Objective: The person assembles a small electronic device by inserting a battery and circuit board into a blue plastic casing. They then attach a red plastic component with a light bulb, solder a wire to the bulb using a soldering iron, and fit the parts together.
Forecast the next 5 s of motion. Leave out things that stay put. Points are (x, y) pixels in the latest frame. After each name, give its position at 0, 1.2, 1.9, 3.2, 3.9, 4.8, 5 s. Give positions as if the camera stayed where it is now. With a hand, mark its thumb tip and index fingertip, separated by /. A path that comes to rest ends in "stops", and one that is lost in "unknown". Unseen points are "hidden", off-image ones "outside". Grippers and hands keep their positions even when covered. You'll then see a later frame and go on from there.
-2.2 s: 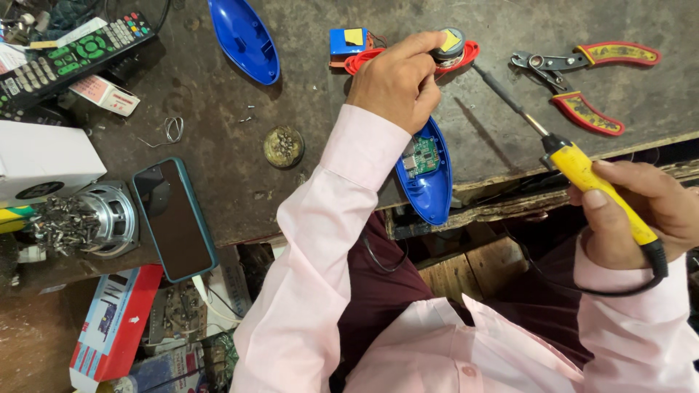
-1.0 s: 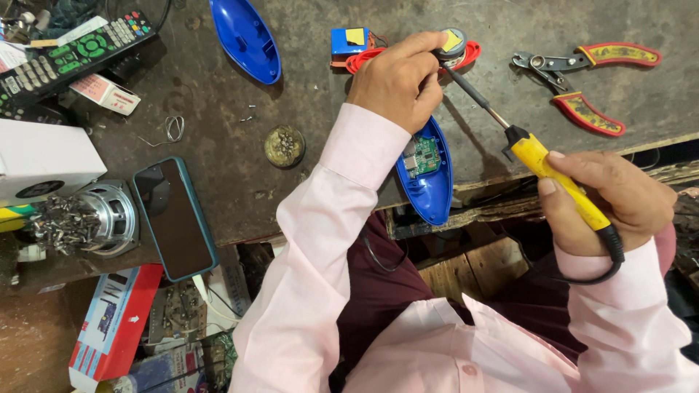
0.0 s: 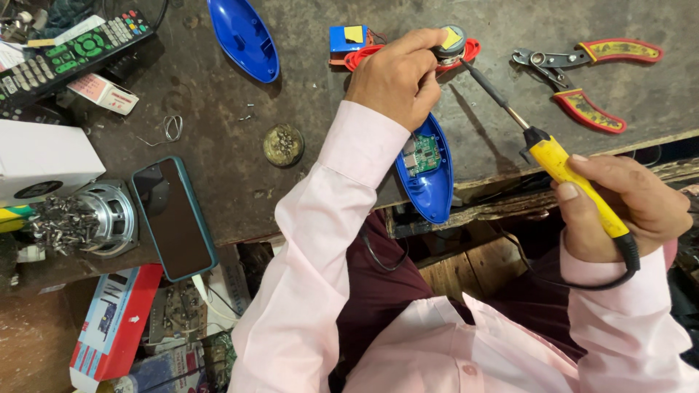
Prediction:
yellow soldering iron: (552, 158) (692, 182) (560, 216) hidden hidden hidden hidden
red plastic piece with round bulb: (450, 55) (450, 55) (450, 55) (450, 55) (411, 61) (458, 86) (458, 86)
blue battery on orange holder: (348, 43) (348, 43) (348, 43) (348, 43) (348, 43) (348, 43) (329, 59)
left hand: (430, 72)/(426, 73) (431, 82)/(426, 80) (361, 182)/(330, 219) (329, 196)/(307, 231) (406, 153)/(355, 137) (404, 165)/(388, 138) (402, 165)/(385, 139)
right hand: (565, 180)/(576, 170) (676, 260)/(668, 230) (554, 237)/(554, 225) (508, 252)/(505, 234) (449, 85)/(439, 10) (396, 78)/outside (339, 73)/(299, 30)

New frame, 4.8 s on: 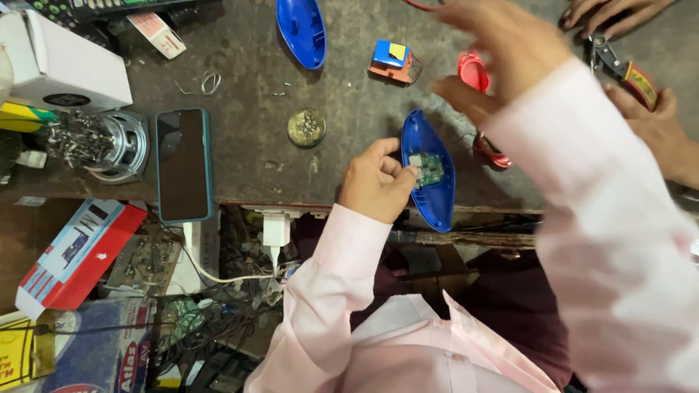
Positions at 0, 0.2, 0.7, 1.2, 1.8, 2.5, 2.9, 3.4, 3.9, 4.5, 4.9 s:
blue casing half with circuit board: (429, 171) (429, 171) (425, 170) (435, 175) (442, 178) (436, 176) (447, 185) (445, 185) (443, 184) (442, 185) (431, 182)
blue battery on orange holder: (393, 61) (377, 66) (454, 62) (501, 176) (500, 163) (453, 181) (485, 176) (506, 178) (493, 184) (498, 181) (482, 203)
left hand: (414, 173)/(405, 148) (413, 174)/(404, 148) (410, 169)/(404, 148) (414, 166)/(406, 145) (427, 186)/(392, 148) (436, 199)/(403, 157) (438, 199)/(405, 156) (438, 199)/(406, 159) (437, 199)/(406, 158) (439, 200)/(406, 159) (438, 193)/(446, 188)
right hand: (442, 94)/(454, 29) (383, 80)/(362, 33) (444, 90)/(445, 58) (513, 203)/(542, 162) (510, 184)/(517, 172) (452, 209)/(466, 180) (499, 198)/(499, 168) (550, 168)/(502, 157) (510, 179)/(498, 158) (520, 189)/(512, 159) (511, 213)/(502, 179)

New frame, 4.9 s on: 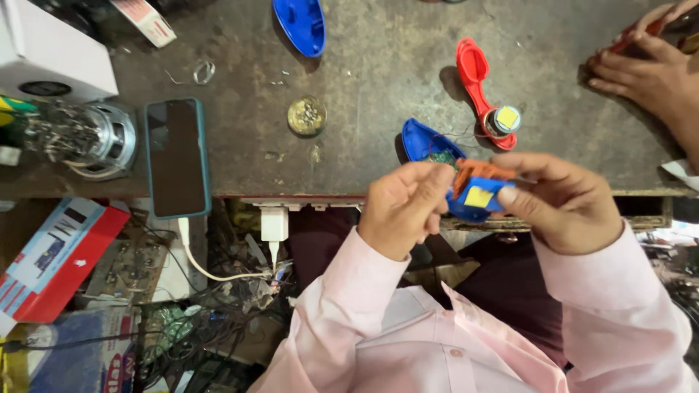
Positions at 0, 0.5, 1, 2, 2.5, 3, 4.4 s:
blue battery on orange holder: (479, 187) (463, 177) (481, 203) (468, 182) (447, 166) (446, 166) (461, 157)
left hand: (438, 176)/(443, 173) (476, 219)/(487, 197) (471, 238)/(463, 198) (403, 144)/(382, 125) (417, 148)/(414, 134) (420, 155)/(417, 134) (420, 157)/(423, 145)
right hand: (510, 194)/(501, 161) (499, 204)/(491, 183) (507, 223)/(505, 202) (473, 206)/(486, 187) (456, 191)/(466, 173) (455, 192)/(463, 171) (479, 183)/(480, 162)

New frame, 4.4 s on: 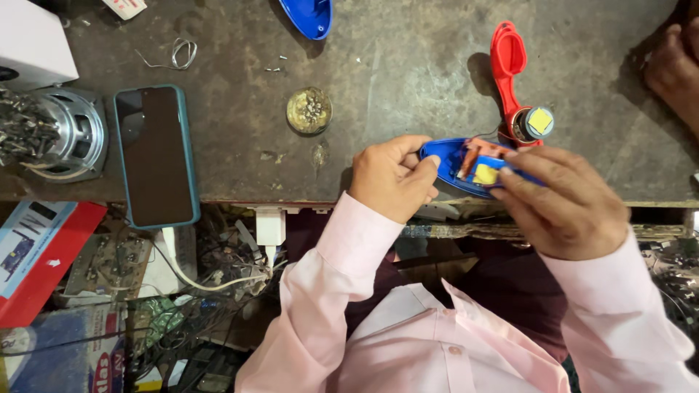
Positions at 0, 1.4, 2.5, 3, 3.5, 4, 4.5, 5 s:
blue casing half with circuit board: (459, 165) (481, 149) (422, 180) (420, 178) (419, 178) (419, 174) (430, 179) (444, 195)
blue battery on orange holder: (485, 165) (481, 210) (443, 169) (439, 167) stops
left hand: (435, 160)/(438, 146) (410, 180)/(426, 125) (388, 164)/(409, 136) stops
right hand: (502, 194)/(507, 174) (519, 227)/(511, 198) (463, 190)/(462, 169) (470, 190)/(454, 169) (470, 188)/(455, 169) (483, 184)/(451, 170) (469, 187)/(450, 172) (459, 187)/(456, 171)

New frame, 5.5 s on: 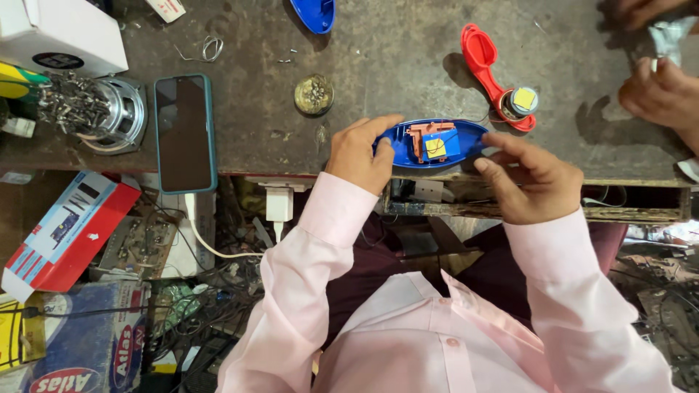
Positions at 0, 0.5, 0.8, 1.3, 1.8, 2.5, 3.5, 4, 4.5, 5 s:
blue casing half with circuit board: (430, 143) (422, 145) (430, 139) (435, 139) (432, 136) (436, 134) (442, 123) (447, 119) (447, 130) (447, 132)
blue battery on orange holder: (434, 143) (436, 140) (480, 137) (445, 130) (438, 131) (443, 134) (452, 126) (458, 129) (461, 144) (458, 132)
left hand: (383, 140)/(398, 116) (389, 144)/(396, 123) (391, 148)/(393, 137) (405, 157)/(403, 145) (407, 156)/(403, 146) (408, 157)/(406, 149) (425, 161)/(409, 131) (424, 159)/(417, 129) (424, 162)/(423, 136) (423, 162)/(425, 135)
right hand: (480, 163)/(486, 134) (452, 150)/(462, 128) (493, 150)/(504, 132) (441, 153)/(459, 137) (433, 157)/(449, 132) (438, 164)/(446, 137) (460, 146)/(459, 138) (449, 149)/(472, 129) (449, 164)/(482, 126) (449, 153)/(473, 121)

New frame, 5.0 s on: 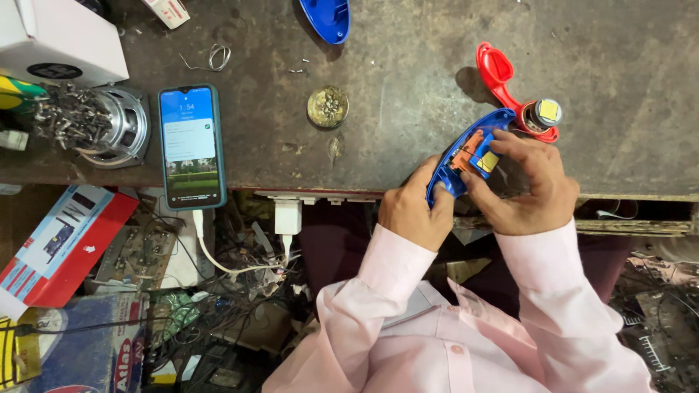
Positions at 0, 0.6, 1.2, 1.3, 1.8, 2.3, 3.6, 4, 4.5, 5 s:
blue casing half with circuit board: (465, 153) (464, 152) (466, 158) (464, 162) (470, 152) (469, 155) (467, 147) (483, 154) stops
blue battery on orange holder: (477, 154) (470, 155) (470, 161) (471, 161) (498, 154) (498, 156) (603, 171) (544, 206) (501, 200) (496, 192)
left hand: (439, 183)/(441, 155) (438, 183)/(440, 151) (429, 178)/(443, 156) (428, 172)/(444, 153) (423, 155)/(441, 145) (422, 157)/(439, 138) (427, 156)/(408, 132) (441, 221)/(432, 199) (483, 207)/(483, 183) (428, 160)/(427, 139)
right hand: (467, 175)/(495, 144) (463, 176)/(489, 146) (457, 183)/(496, 144) (462, 191)/(500, 147) (523, 176)/(542, 158) (509, 179)/(528, 153) (615, 174)/(617, 163) (564, 227)/(570, 187) (519, 218)/(515, 184) (527, 212)/(522, 177)

